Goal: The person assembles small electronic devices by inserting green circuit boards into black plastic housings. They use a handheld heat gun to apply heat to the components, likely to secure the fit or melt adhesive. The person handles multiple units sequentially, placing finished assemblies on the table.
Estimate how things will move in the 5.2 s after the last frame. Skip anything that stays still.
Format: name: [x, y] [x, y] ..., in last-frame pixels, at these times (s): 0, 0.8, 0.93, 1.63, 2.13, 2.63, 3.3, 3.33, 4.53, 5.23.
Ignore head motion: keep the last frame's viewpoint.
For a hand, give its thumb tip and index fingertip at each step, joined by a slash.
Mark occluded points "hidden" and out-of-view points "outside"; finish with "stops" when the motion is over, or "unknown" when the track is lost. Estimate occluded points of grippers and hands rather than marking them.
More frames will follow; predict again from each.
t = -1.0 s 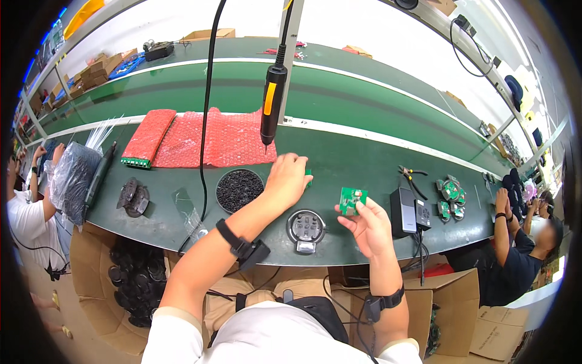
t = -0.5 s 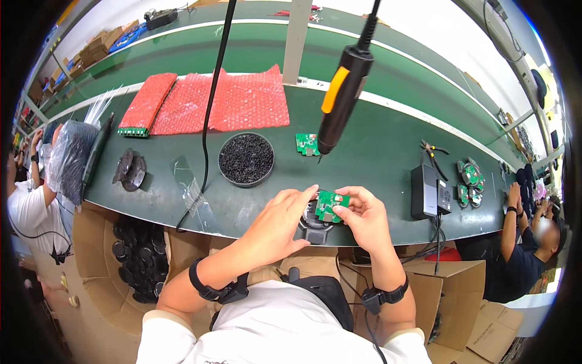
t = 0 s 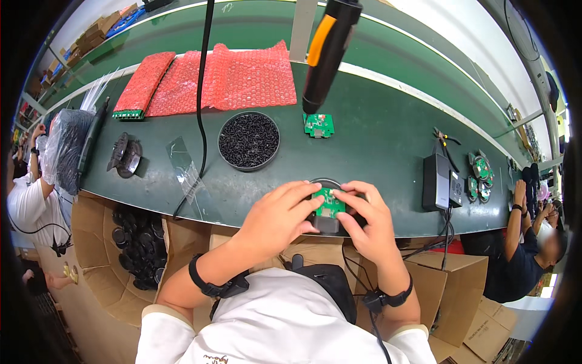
green circuit board: [328, 203] hidden hidden hidden hidden [312, 207] stops
round black plastic housing: [327, 207] [324, 210] [325, 210] [324, 210] [320, 201] [312, 204] [311, 204] [311, 204] [314, 207] [314, 209]
black and orange electric screwdriver: [327, 53] [327, 53] [327, 53] [327, 53] [327, 53] [327, 53] [327, 53] [327, 53] [408, 152] [404, 154]
left hand: [310, 228]/[321, 199] [317, 215]/[322, 194] [317, 214]/[321, 196] [318, 217]/[320, 198] [316, 209]/[317, 191] [308, 246]/[314, 211] [278, 182]/[278, 170] [268, 165]/[268, 156] [304, 201]/[304, 192] [305, 203]/[311, 182]
right hand: [334, 220]/[336, 194] [330, 214]/[330, 198] [330, 214]/[330, 197] [330, 213]/[335, 204] [326, 207]/[331, 197] [329, 227]/[326, 207] [325, 204]/[330, 184] [327, 197]/[334, 175] [340, 154]/[360, 122] [324, 156]/[346, 129]

